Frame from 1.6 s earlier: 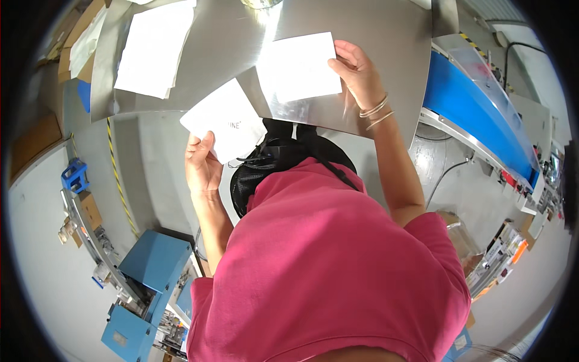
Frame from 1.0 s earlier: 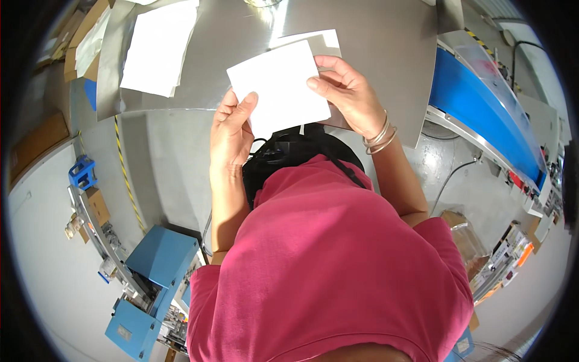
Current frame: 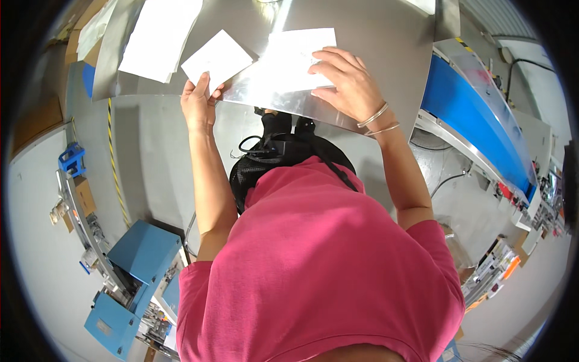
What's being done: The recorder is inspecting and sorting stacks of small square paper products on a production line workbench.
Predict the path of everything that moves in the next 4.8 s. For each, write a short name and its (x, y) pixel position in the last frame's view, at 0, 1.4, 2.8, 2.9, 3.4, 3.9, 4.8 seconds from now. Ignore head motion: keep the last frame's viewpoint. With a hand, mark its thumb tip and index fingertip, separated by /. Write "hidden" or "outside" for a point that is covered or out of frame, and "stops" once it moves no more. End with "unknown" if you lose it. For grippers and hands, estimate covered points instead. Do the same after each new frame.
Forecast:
thin stack of white paper napkins: (217, 62) (220, 61) (266, 90) (280, 95) (289, 96) (291, 100) (293, 108)
left hand: (205, 73)/(206, 72) (207, 73)/(209, 69) (243, 100)/(243, 85) (260, 105)/(258, 90) (248, 99)/(249, 87) (240, 102)/(245, 91) (267, 112)/(269, 96)
right hand: (320, 86)/(317, 73) (323, 70)/(322, 65) (332, 90)/(322, 86) (320, 95)/(314, 85) (320, 95)/(330, 70) (330, 97)/(339, 91) (322, 100)/(329, 89)

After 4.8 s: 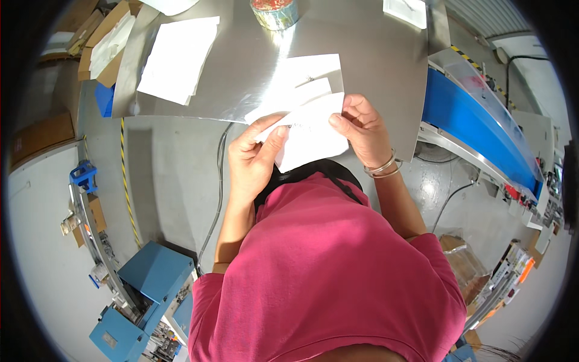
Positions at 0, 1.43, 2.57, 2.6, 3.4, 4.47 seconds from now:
thin stack of white paper napkins: (306, 129) (329, 124) (330, 124) (331, 124) (317, 104) (314, 111)
left hand: (283, 132)/(285, 118) (310, 124)/(322, 117) (311, 128)/(323, 119) (311, 128)/(323, 119) (295, 93)/(302, 88) (285, 97)/(296, 88)
right hand: (331, 120)/(337, 110) (327, 71)/(324, 57) (335, 69)/(335, 59) (335, 68)/(334, 57) (345, 72)/(327, 75) (337, 98)/(343, 98)

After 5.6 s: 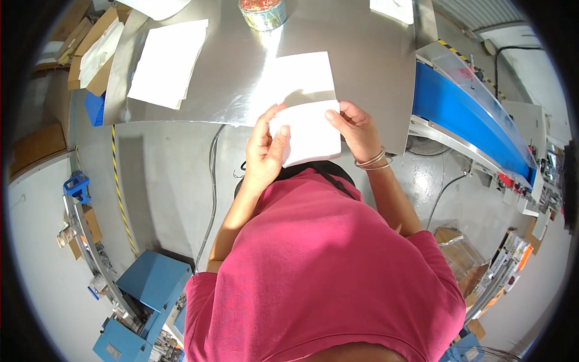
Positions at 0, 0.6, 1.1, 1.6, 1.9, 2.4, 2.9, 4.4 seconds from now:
thin stack of white paper napkins: (308, 133) (329, 137) (333, 119) (329, 110) (322, 119) (302, 81) (298, 89) hidden
thick stack of white paper napkins: (302, 79) (302, 79) (302, 79) (302, 79) (302, 79) (299, 83) (297, 86) (300, 97)
left hand: (287, 128)/(284, 110) (311, 139)/(315, 129) (311, 124)/(318, 120) (311, 133)/(315, 131) (298, 123)/(302, 122) (278, 82)/(279, 91) (278, 101)/(268, 115) (286, 108)/(276, 77)
right hand: (327, 115)/(325, 112) (349, 111)/(343, 112) (355, 113)/(348, 109) (351, 106)/(344, 98) (343, 115)/(341, 109) (320, 72)/(324, 66) (307, 82)/(319, 68) (308, 111)/(311, 68)

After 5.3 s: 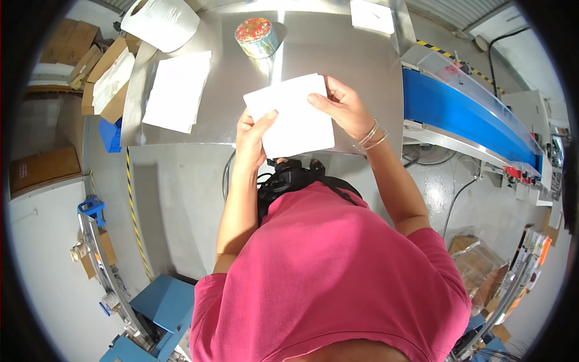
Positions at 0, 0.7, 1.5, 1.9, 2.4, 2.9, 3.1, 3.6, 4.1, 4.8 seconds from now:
thick stack of white paper napkins: (292, 116) (260, 124) (264, 129) (264, 121) (258, 119) (259, 126) (265, 129) (244, 116) (249, 117) (258, 120)
left hand: (273, 115)/(272, 102) (262, 146)/(243, 125) (261, 153)/(241, 129) (265, 149)/(250, 124) (264, 145)/(255, 131) (270, 147)/(257, 124) (276, 140)/(269, 115) (256, 137)/(254, 122) (252, 144)/(250, 122) (264, 136)/(259, 117)
right hand: (309, 99)/(304, 84) (314, 130)/(328, 102) (307, 130)/(319, 104) (306, 132)/(317, 118) (324, 141)/(322, 145) (326, 150)/(315, 155) (317, 116)/(323, 102) (302, 149)/(296, 143) (281, 148)/(277, 137) (299, 104)/(299, 85)

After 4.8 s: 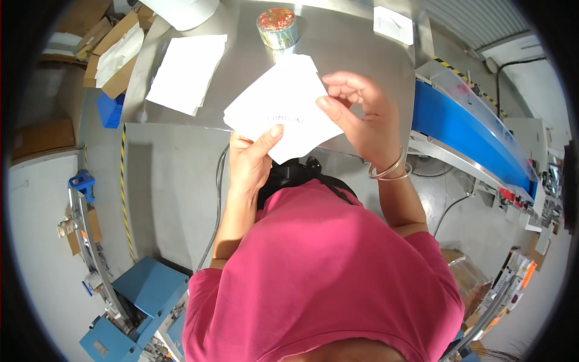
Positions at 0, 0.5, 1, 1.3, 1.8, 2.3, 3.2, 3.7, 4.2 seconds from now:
thick stack of white paper napkins: (283, 110) (281, 112) (280, 117) (280, 117) (289, 120) (313, 122) (336, 211) (310, 307) (279, 351)
left hand: (278, 128)/(275, 108) (279, 135)/(269, 109) (279, 146)/(267, 116) (278, 145)/(264, 115) (286, 147)/(278, 127) (304, 149)/(297, 126) (337, 175)/(344, 183) (325, 301)/(333, 298) (290, 354)/(293, 352)
right hand: (321, 101)/(324, 82) (328, 110)/(332, 105) (331, 118)/(336, 94) (334, 123)/(339, 110) (343, 132)/(346, 126) (365, 146)/(371, 144) (357, 228)/(356, 218) (311, 321)/(319, 308) (276, 358)/(284, 353)

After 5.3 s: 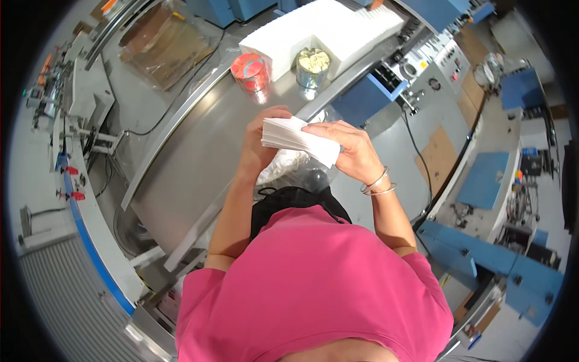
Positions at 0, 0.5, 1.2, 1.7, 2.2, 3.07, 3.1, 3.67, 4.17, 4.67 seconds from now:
thick stack of white paper napkins: (299, 140) (293, 111) (246, 119) (329, 91) (311, 114) (297, 85) (296, 86) (300, 80) (305, 78) (310, 73)
round tin weight with pale gold top: (313, 69) (313, 69) (313, 69) (305, 61) (295, 77) (267, 93) stops
left hand: (289, 133)/(287, 118) (274, 111)/(273, 104) (239, 123)/(240, 116) (329, 88)/(329, 72) (305, 104)/(305, 77) (288, 79)/(285, 78) (288, 78)/(282, 78) (287, 74)/(279, 79) (295, 74)/(284, 77) (302, 66)/(287, 72)
right hand: (319, 149)/(308, 132) (313, 118)/(303, 101) (301, 109)/(293, 91) (332, 64)/(325, 55) (336, 65)/(329, 54) (331, 66)/(325, 54) (331, 66)/(325, 54) (332, 65)/(325, 55) (323, 64)/(322, 64) (288, 46)/(297, 65)

